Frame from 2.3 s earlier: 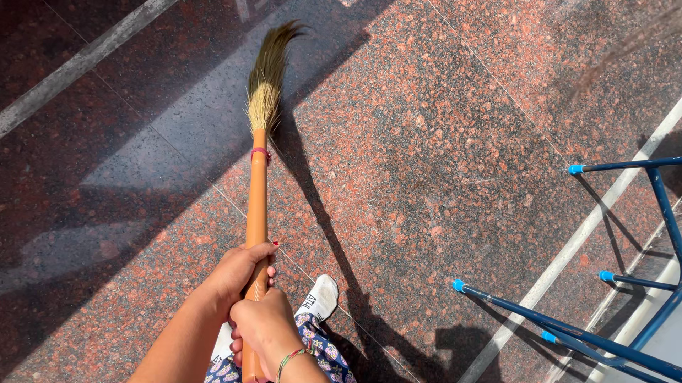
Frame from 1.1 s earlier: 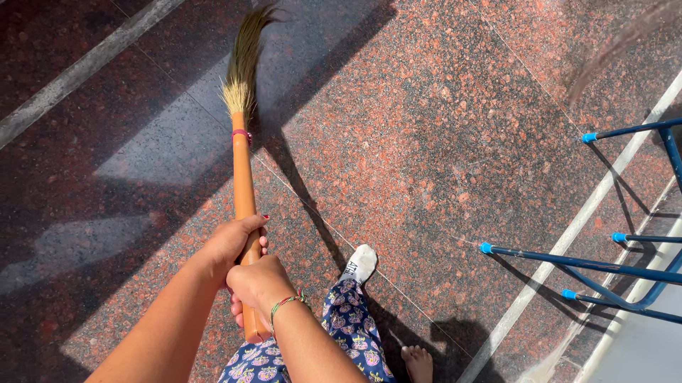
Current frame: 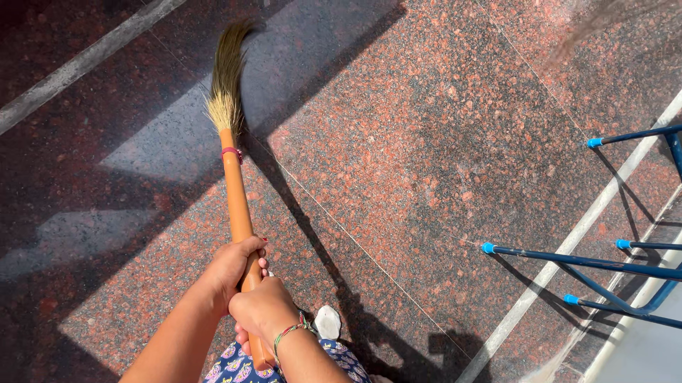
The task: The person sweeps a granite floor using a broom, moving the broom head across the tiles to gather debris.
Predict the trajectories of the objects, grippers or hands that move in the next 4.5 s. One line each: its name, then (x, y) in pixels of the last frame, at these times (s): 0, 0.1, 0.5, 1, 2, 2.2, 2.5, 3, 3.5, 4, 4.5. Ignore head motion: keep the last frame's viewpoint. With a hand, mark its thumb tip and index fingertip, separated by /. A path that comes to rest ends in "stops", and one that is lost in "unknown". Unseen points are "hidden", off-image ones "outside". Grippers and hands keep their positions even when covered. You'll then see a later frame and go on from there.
grass broom with orange handle: (235, 186) (226, 190) (245, 195) (216, 236) (199, 300) (170, 332) (160, 322) (154, 350) outside outside outside
left hand: (265, 241)/(260, 250) (261, 243)/(254, 254) (275, 256)/(269, 264) (253, 279)/(250, 287) (241, 330)/(239, 342) (220, 353)/(217, 367) (220, 357)/(217, 358) (203, 377)/outside outside outside outside
right hand: (241, 308)/(240, 307) (235, 316)/(236, 314) (249, 333)/(248, 330) (232, 360)/(234, 356) outside outside outside outside outside outside outside

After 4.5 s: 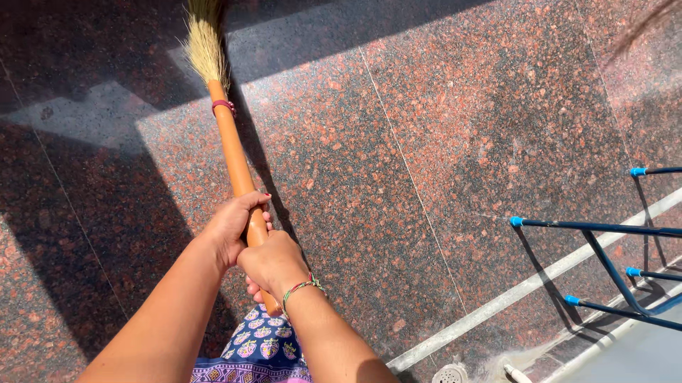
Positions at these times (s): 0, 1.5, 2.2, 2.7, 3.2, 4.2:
grass broom with orange handle: (231, 139) (232, 227) (256, 239) (196, 270) (239, 274) (172, 316)
left hand: (267, 196)/(261, 206) (261, 269)/(256, 282) (276, 279)/(270, 290) (241, 305)/(235, 317) (259, 320)/(255, 330) (200, 358)/(193, 372)
right hand: (250, 261)/(249, 260) (239, 347)/(241, 350) (247, 356)/(245, 356) outside outside outside

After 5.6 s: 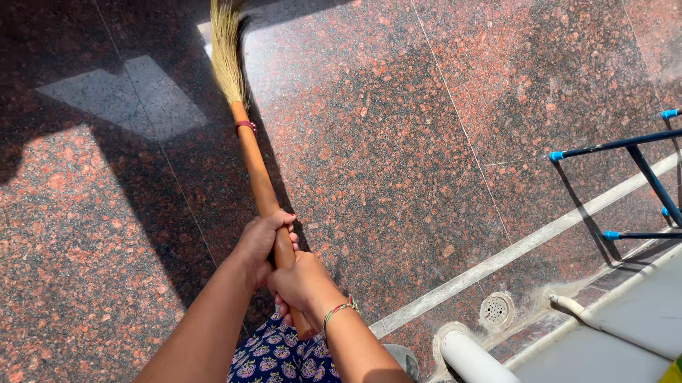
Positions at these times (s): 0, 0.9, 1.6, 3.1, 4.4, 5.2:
grass broom with orange handle: (254, 157) (255, 177) (215, 220) (123, 245) (94, 327) (132, 329)
left hand: (292, 216)/(288, 224) (297, 229)/(287, 233) (263, 254)/(262, 266) (174, 269)/(179, 284) (161, 338)/(163, 351) (192, 349)/(194, 362)
right hand: (273, 284)/(276, 284) (290, 299)/(288, 293) (256, 323)/(262, 327) (163, 350)/(163, 356) outside outside

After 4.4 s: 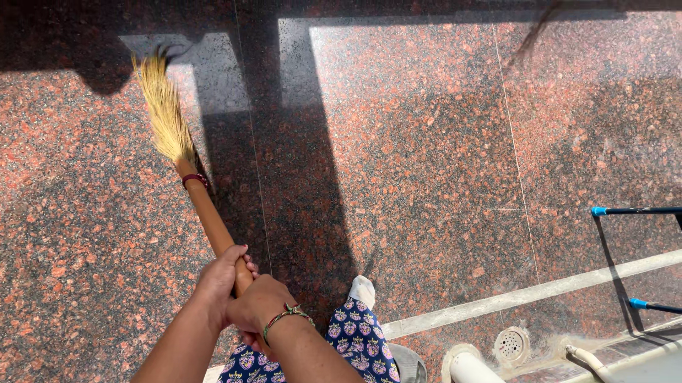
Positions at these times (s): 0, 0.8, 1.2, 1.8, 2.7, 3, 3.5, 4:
grass broom with orange handle: (208, 211) (234, 224) (215, 238) (246, 248) (242, 289) (208, 305) (214, 278) (149, 279)
left hand: (246, 246)/(245, 258) (267, 266)/(266, 278) (260, 282)/(258, 294) (278, 296)/(273, 305) (279, 324)/(277, 334) (259, 323)/(255, 337) (256, 304)/(252, 317) (214, 298)/(214, 309)
right hand: (231, 318)/(243, 322) (255, 341)/(263, 347) (256, 360)/(259, 358) (268, 374)/(275, 376) outside outside outside outside

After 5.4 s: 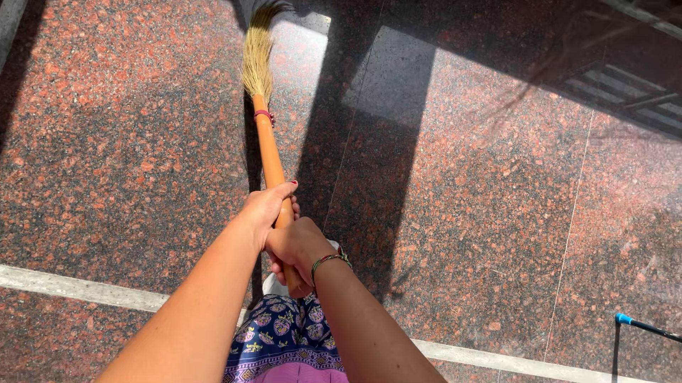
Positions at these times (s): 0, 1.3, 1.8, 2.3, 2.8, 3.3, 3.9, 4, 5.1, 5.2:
grass broom with orange handle: (269, 147) (214, 100) (214, 64) (187, 91) (208, 71) (176, 94) (180, 99) (166, 121) (68, 136) (55, 138)
left hand: (294, 183)/(290, 198) (259, 137)/(259, 149) (258, 107)/(258, 118) (236, 125)/(237, 134) (249, 109)/(252, 119) (230, 125)/(232, 136) (221, 126)/(225, 140) (211, 142)/(216, 153) (141, 164)/(143, 174) (138, 166)/(137, 175)
right hand: (266, 244)/(274, 253) (258, 184)/(267, 188) (252, 153)/(258, 161) (235, 169)/(242, 174) (244, 158)/(248, 163) (241, 172)/(245, 178) (213, 181)/(223, 184) (213, 194)/(218, 196) (125, 220)/(132, 227) (119, 221)/(129, 228)

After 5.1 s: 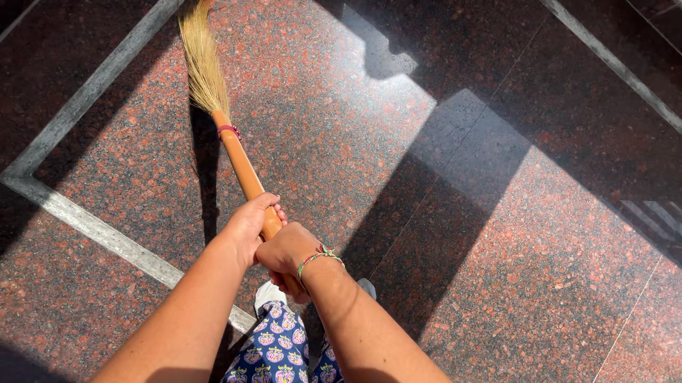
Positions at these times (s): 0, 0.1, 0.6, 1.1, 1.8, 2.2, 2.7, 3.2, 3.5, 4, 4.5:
grass broom with orange handle: (240, 161) (231, 160) (267, 156) (210, 164) (239, 180) (221, 180) (230, 215) (230, 217) (264, 245) (240, 254) (268, 268)
left hand: (277, 196)/(275, 205) (275, 198)/(271, 206) (289, 203)/(284, 212) (257, 215)/(251, 221) (270, 228)/(264, 235) (269, 230)/(258, 234) (266, 257)/(257, 265) (269, 271)/(258, 276) (292, 288)/(284, 291) (280, 290)/(272, 296) (293, 307)/(285, 313)
right hand: (265, 258)/(270, 267) (262, 259)/(269, 269) (252, 257)/(256, 266) (239, 279)/(244, 288) (237, 290)/(238, 300) (240, 300)/(245, 307) (227, 325)/(230, 337) (231, 344)/(240, 343) (248, 355)/(254, 367) (257, 379)/outside outside

